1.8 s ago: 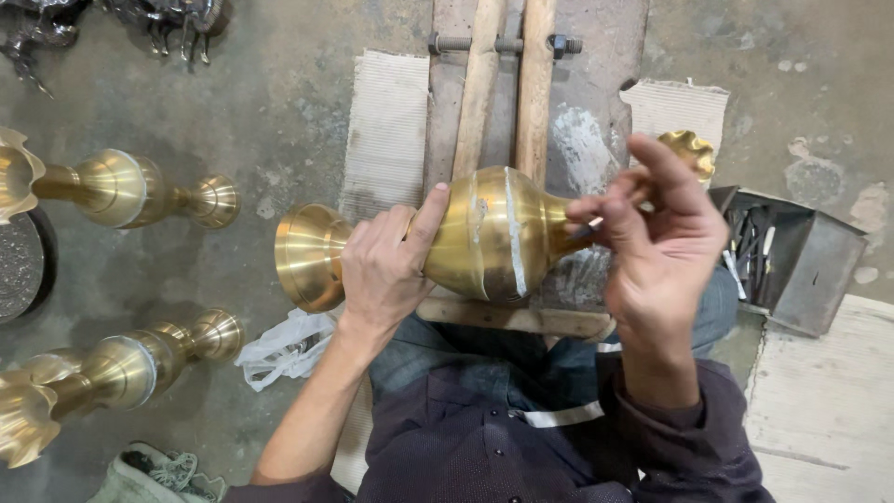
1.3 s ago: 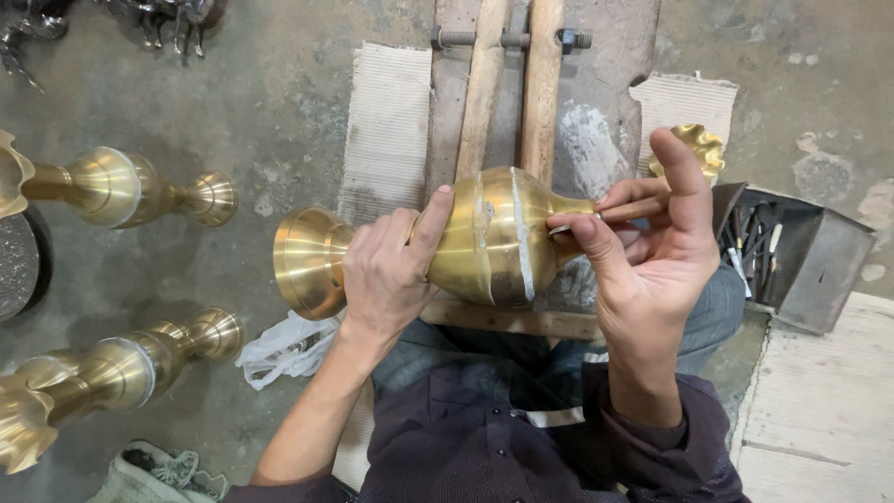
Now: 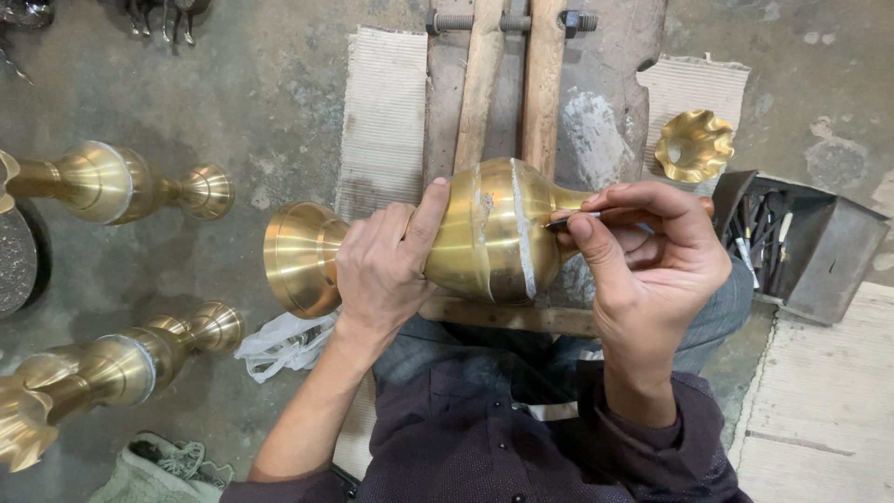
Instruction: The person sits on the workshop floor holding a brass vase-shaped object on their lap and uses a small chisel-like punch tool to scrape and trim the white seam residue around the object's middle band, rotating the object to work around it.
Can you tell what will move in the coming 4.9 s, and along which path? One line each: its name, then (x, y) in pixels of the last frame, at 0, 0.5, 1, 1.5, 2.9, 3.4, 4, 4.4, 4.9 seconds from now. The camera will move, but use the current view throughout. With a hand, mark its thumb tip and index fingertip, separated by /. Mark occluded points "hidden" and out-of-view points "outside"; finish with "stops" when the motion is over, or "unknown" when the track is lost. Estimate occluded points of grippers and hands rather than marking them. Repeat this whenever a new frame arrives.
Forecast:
left hand: (432, 233)/(441, 176) (446, 232)/(436, 172) (438, 235)/(436, 168) (435, 235)/(437, 160) (418, 255)/(448, 157) (449, 225)/(451, 192) (426, 219)/(453, 193) (446, 220)/(448, 182) (449, 233)/(447, 162)
right hand: (579, 216)/(611, 203) (578, 214)/(610, 213) (576, 207)/(609, 209) (574, 208)/(610, 212) (572, 212)/(611, 221) (584, 213)/(620, 215) (574, 218)/(609, 226) stops

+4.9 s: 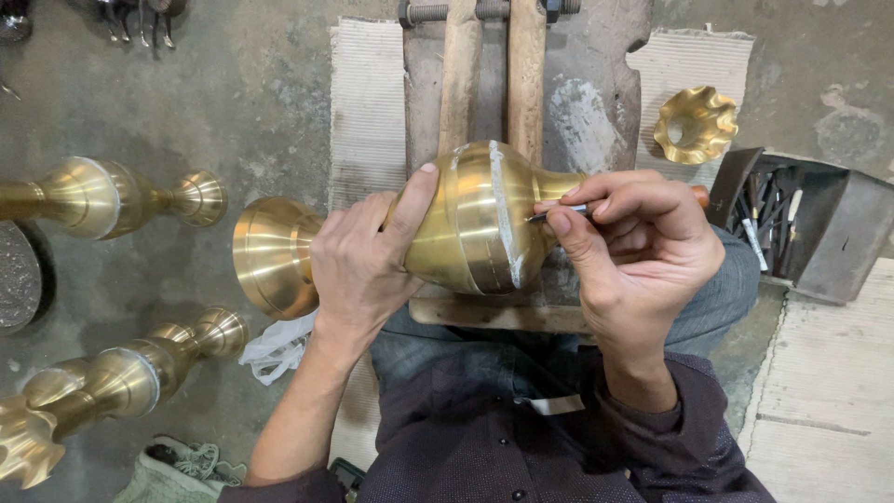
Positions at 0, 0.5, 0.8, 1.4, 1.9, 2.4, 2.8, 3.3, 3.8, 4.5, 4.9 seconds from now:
left hand: (440, 233)/(429, 163) (414, 254)/(429, 156) (412, 234)/(418, 165) (437, 237)/(430, 172) (420, 255)/(426, 155) (440, 235)/(429, 186) (443, 244)/(431, 169) (426, 261)/(428, 155) (418, 234)/(425, 179) (434, 248)/(422, 158) (420, 259)/(410, 164)

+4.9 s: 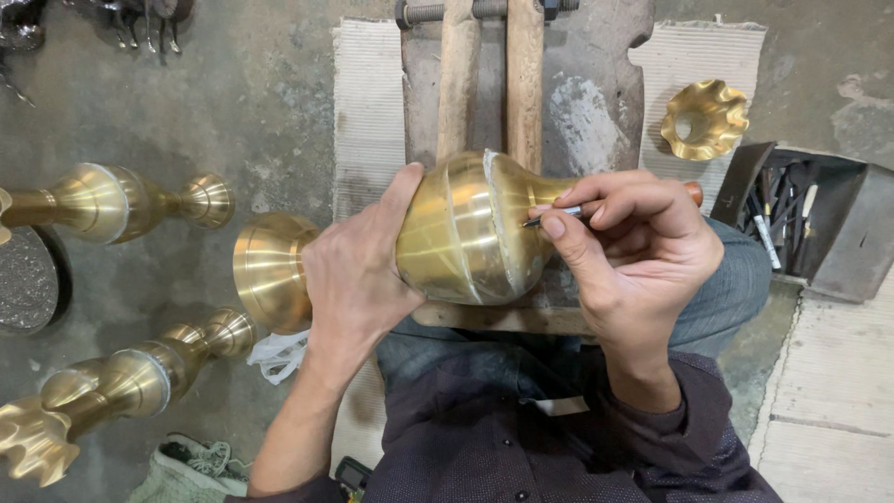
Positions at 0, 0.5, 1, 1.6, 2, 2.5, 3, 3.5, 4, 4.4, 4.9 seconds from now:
chisel with orange wooden handle: (610, 208) (611, 202) (610, 204) (609, 201) (610, 201) (610, 201) (608, 190) (610, 195) stops
left hand: (422, 260)/(409, 166) (417, 241)/(417, 172) (434, 250)/(415, 160) (420, 228)/(403, 168) (425, 237)/(407, 173) (428, 246)/(405, 156) (421, 246)/(416, 178) (402, 254)/(416, 167) (427, 258)/(416, 157) (408, 236)/(403, 165) (413, 228)/(405, 169)
right hand: (554, 210)/(594, 222) (558, 205)/(598, 221) (556, 206)/(597, 222) (555, 204)/(595, 220) (556, 206)/(596, 222) (554, 204)/(598, 223) (546, 192)/(591, 201) (553, 197)/(596, 216) (551, 205)/(597, 221) (552, 208)/(597, 225) (555, 203)/(598, 217)

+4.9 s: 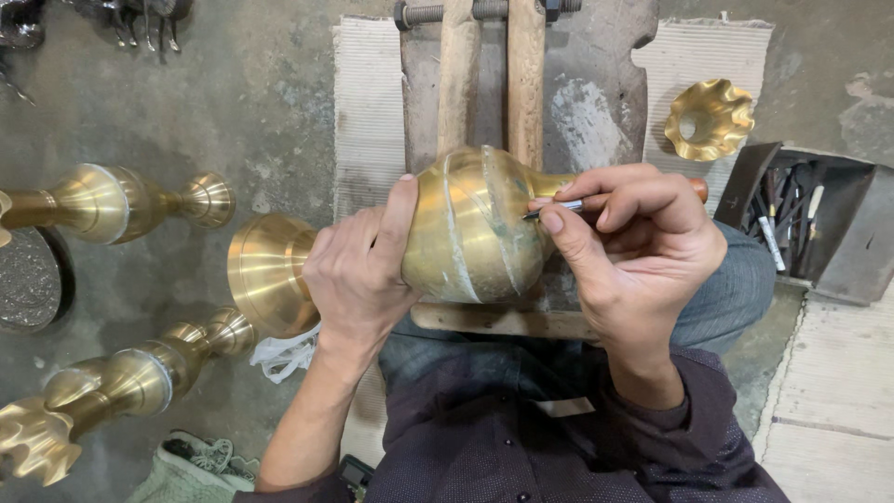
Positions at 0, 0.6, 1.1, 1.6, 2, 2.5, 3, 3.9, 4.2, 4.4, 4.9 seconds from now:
left hand: (412, 231)/(404, 172) (423, 255)/(405, 160) (421, 222)/(407, 170) (418, 232)/(406, 167) (416, 252)/(406, 162) (414, 248)/(409, 158) (392, 217)/(406, 172) (440, 238)/(415, 181) stops
right hand: (555, 207)/(599, 222) (553, 207)/(601, 222) (556, 200)/(598, 218) (553, 204)/(599, 217) (553, 205)/(600, 218) (553, 199)/(601, 213) (563, 195)/(606, 205) (556, 205)/(602, 226) (559, 207)/(610, 223) (553, 203)/(608, 223) (556, 202)/(604, 226)

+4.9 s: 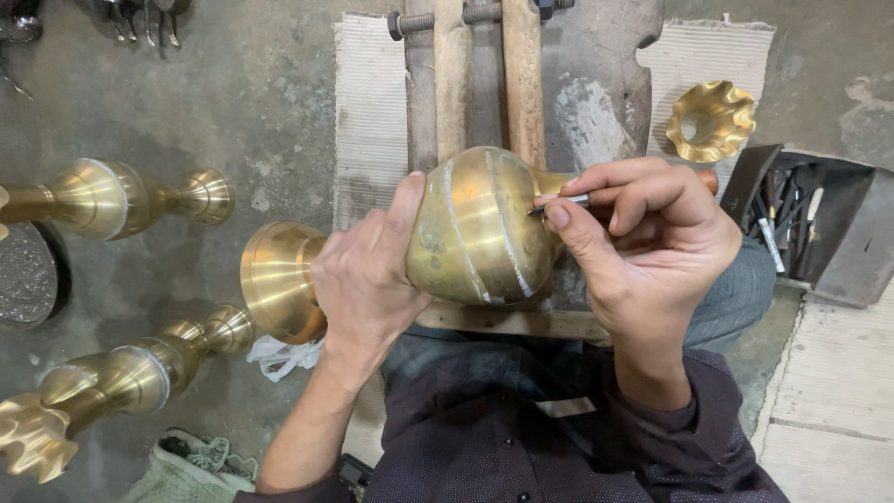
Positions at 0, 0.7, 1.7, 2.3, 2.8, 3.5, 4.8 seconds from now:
brass vase with white seam: (439, 239) (432, 228) (427, 222) (424, 216) (419, 210) (416, 202) (416, 194)
chisel with orange wooden handle: (620, 197) (620, 190) (615, 183) (612, 171) (608, 163) stops
left hand: (439, 243)/(412, 166) (428, 240)/(418, 157) (425, 236)/(414, 147) (433, 232)/(414, 144) (439, 233)/(410, 140) (431, 227)/(408, 130) (413, 224)/(414, 131)
right hand: (559, 201)/(607, 225) (559, 196)/(614, 216) (553, 188)/(612, 198) (552, 176)/(608, 188) (549, 169)/(606, 183) (550, 173)/(609, 190) (547, 175)/(612, 189)

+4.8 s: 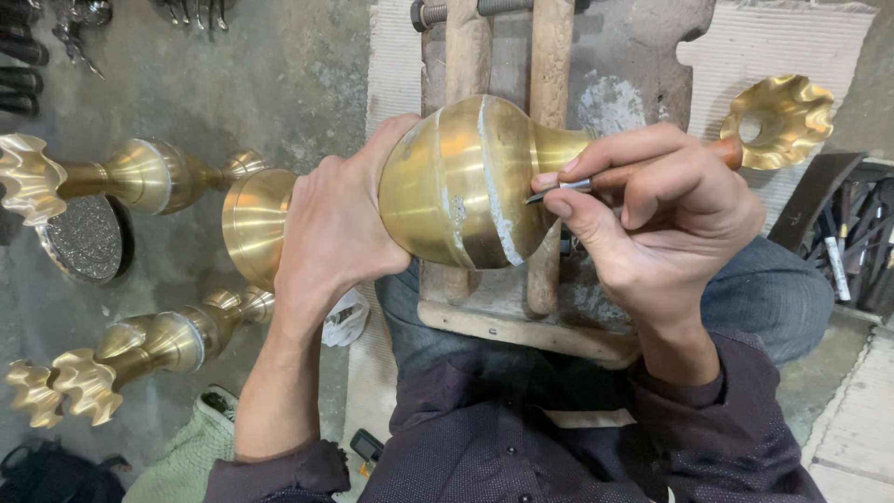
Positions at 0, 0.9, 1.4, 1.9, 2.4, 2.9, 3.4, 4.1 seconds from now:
brass vase with white seam: (425, 194) (423, 190) (423, 186) (422, 184) (437, 198) (385, 200) (379, 201) (413, 214)
chisel with orange wooden handle: (627, 177) (624, 175) (625, 174) (621, 177) (813, 263) (786, 355) (777, 339) hidden
left hand: (421, 224)/(426, 130) (414, 220)/(423, 125) (414, 217)/(426, 123) (412, 213)/(425, 126) (442, 216)/(429, 128) (432, 213)/(380, 142) (420, 225)/(375, 141) (447, 235)/(408, 156)
right hand: (555, 188)/(624, 209) (553, 185)/(623, 208) (553, 183)/(622, 203) (550, 185)/(614, 213) (788, 259)/(822, 282) (753, 344)/(765, 337) (752, 341)/(766, 327) (829, 199)/(855, 201)

